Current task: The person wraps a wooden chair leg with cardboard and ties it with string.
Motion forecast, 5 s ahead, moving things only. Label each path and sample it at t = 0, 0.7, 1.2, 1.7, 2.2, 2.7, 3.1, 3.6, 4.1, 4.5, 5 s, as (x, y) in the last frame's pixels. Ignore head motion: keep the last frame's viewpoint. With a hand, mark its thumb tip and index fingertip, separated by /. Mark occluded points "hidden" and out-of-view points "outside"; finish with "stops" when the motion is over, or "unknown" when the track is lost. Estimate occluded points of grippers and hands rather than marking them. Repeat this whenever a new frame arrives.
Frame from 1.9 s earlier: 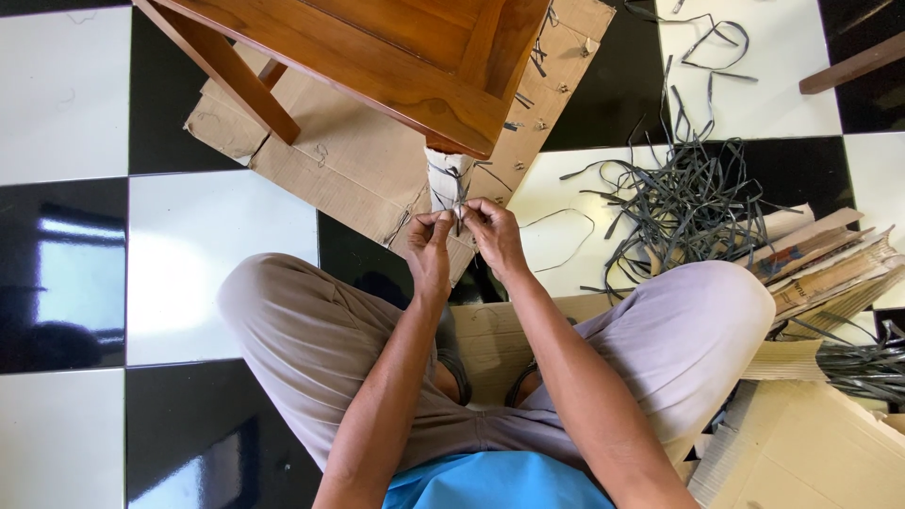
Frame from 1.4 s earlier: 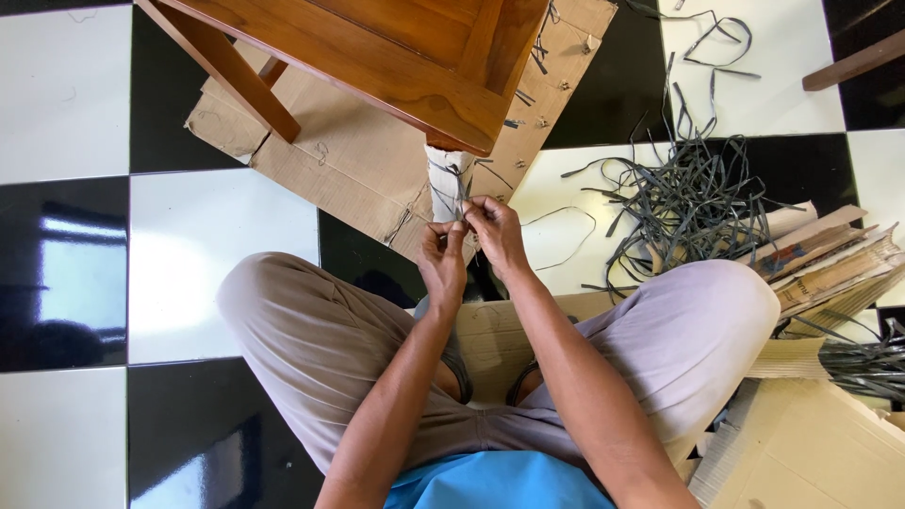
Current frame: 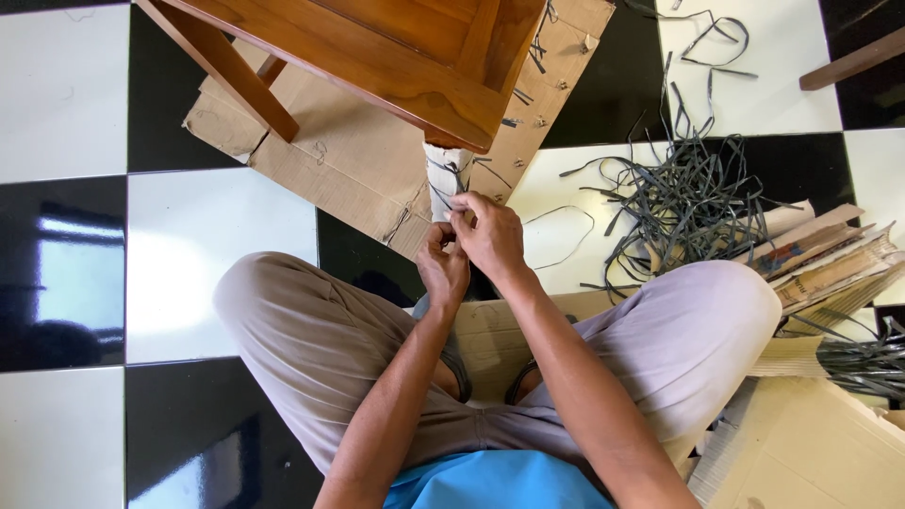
black plastic string: (451, 221) (448, 214) (445, 211) (452, 217) (449, 217) (443, 196) (446, 206) (451, 202) stops
left hand: (465, 228)/(463, 237) (439, 223)/(445, 212) (445, 218)/(448, 224) (432, 202)/(444, 199) (442, 203)/(444, 205) (453, 218)/(449, 194) (448, 218)/(446, 229) (439, 208)/(436, 228) (430, 204)/(428, 221) (427, 197)/(423, 213) (448, 224)/(443, 237)
right hand: (454, 214)/(453, 205) (462, 216)/(447, 207) (456, 217)/(450, 210) (459, 212)/(448, 207) (459, 206)/(459, 201) (462, 210)/(453, 204) (464, 215)/(453, 205) (479, 201)/(471, 200) (485, 197)/(484, 194) (489, 194)/(486, 194) (457, 206)/(456, 193)

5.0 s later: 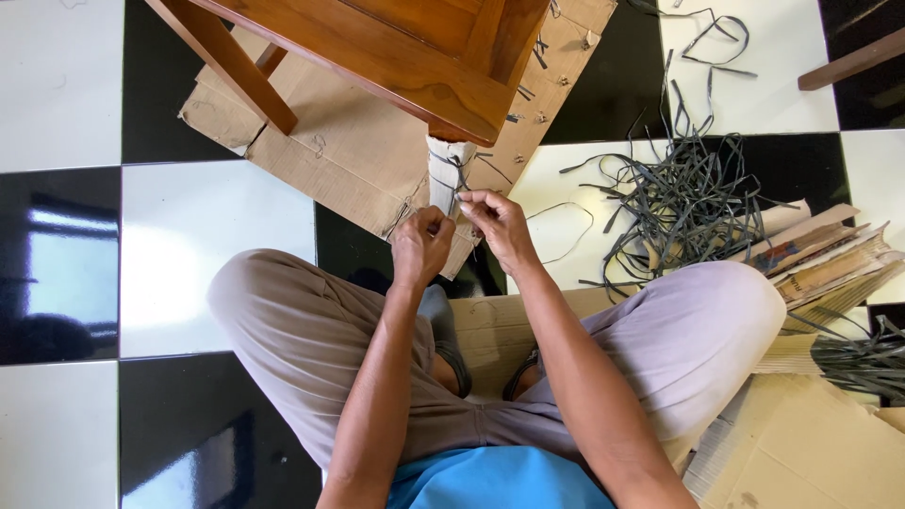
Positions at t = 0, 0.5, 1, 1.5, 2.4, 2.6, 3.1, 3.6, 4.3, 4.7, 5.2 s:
left hand: (449, 222)/(443, 235) (457, 218)/(455, 235) (416, 200)/(419, 190) (450, 195)/(451, 202) (449, 195)/(451, 202) (444, 194)/(451, 204) (447, 193)/(453, 202) (453, 209)/(458, 211) (451, 199)/(447, 196) (446, 193)/(443, 192) (445, 188)/(441, 184)

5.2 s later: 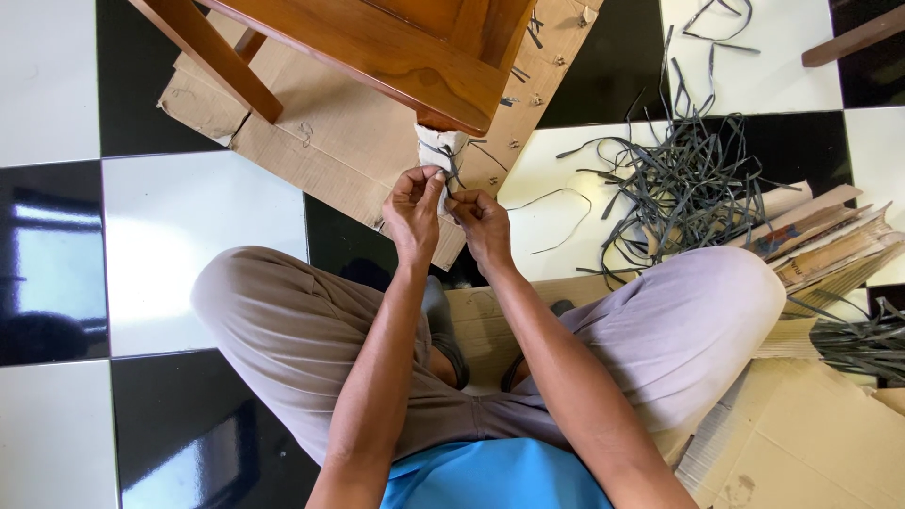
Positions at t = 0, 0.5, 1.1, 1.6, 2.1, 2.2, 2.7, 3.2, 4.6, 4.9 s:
left hand: (440, 175)/(436, 171) (442, 175)/(437, 173) (445, 178)/(442, 172) (445, 178)/(440, 173) (429, 182)/(435, 179) (433, 193)/(441, 194) (505, 255)/(505, 254) (524, 272)/(523, 271) (509, 255)/(502, 261) (508, 260)/(503, 260)
right hand: (445, 203)/(449, 196) (446, 205)/(448, 202) (451, 215)/(454, 218) (451, 226)/(454, 227) (461, 234)/(461, 232) (467, 238)/(467, 236) (510, 258)/(510, 253) (569, 258)/(582, 253) (507, 277)/(500, 271) (546, 277)/(546, 265)

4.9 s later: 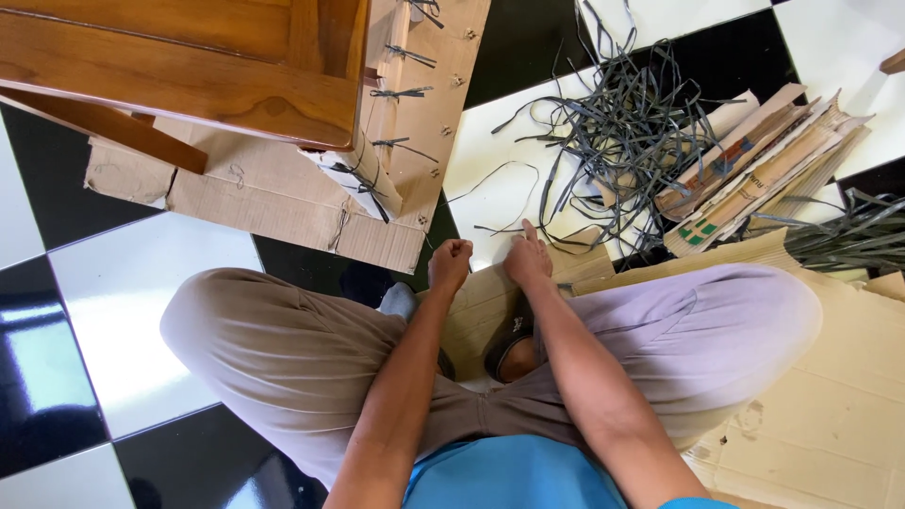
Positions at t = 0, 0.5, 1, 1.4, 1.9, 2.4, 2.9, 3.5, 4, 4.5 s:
black plastic string: (509, 230) (492, 228) (477, 232) (479, 221) (441, 233) (434, 165) (402, 163) (348, 190) (401, 208) (401, 231)
left hand: (470, 245)/(467, 246) (471, 243)/(462, 242) (453, 218)/(459, 216) (432, 215)/(442, 215) (412, 219)/(425, 221) (334, 207)/(344, 209) (344, 167)/(352, 175) (330, 202)/(339, 209) (372, 218)/(371, 225) (395, 221)/(392, 224)
right hand: (514, 253)/(513, 240) (483, 250)/(479, 245) (483, 259)/(487, 253) (503, 239)/(502, 230) (446, 237)/(449, 237) (453, 181)/(455, 188) (393, 171)/(403, 175) (407, 184)/(405, 187) (405, 214)/(404, 217) (403, 236)/(399, 236)

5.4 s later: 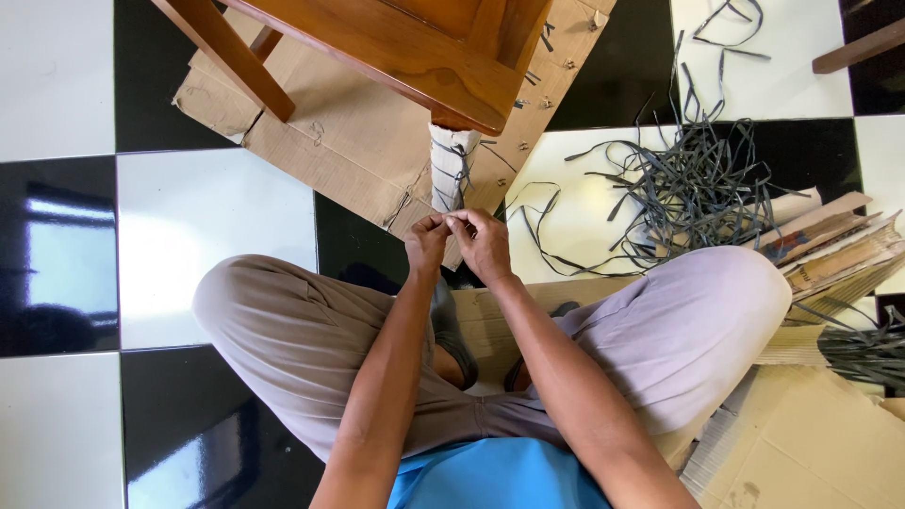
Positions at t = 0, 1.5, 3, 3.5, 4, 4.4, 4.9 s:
black plastic string: (447, 213) (454, 217) (448, 199) (455, 209) (459, 208) (455, 194) (454, 192)
left hand: (451, 217)/(452, 219) (450, 219)/(451, 219) (439, 199)/(454, 205) (453, 217)/(450, 221) (447, 211)/(444, 229) (435, 199)/(435, 215) (435, 193)/(430, 206)
right hand: (451, 219)/(449, 215) (462, 225)/(458, 221) (463, 211)/(462, 210) (461, 215)/(462, 208) (470, 203)/(473, 200) stops

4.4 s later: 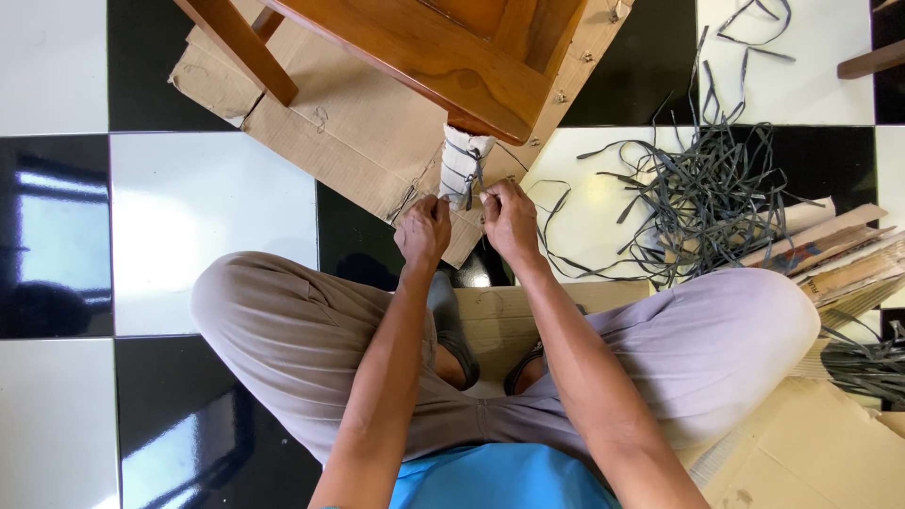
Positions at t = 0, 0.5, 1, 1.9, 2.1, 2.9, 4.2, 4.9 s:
left hand: (443, 199)/(441, 215) (443, 192)/(436, 204) (467, 221)/(461, 232) (442, 195)/(456, 200) (457, 197)/(456, 200) (462, 200)/(464, 203) (453, 200)/(456, 199) (451, 199)/(453, 199)
right hand: (483, 196)/(487, 196) (481, 199)/(482, 197) (471, 205)/(470, 199) (467, 205)/(463, 205) (466, 205)/(461, 206) (468, 205)/(470, 202) stops

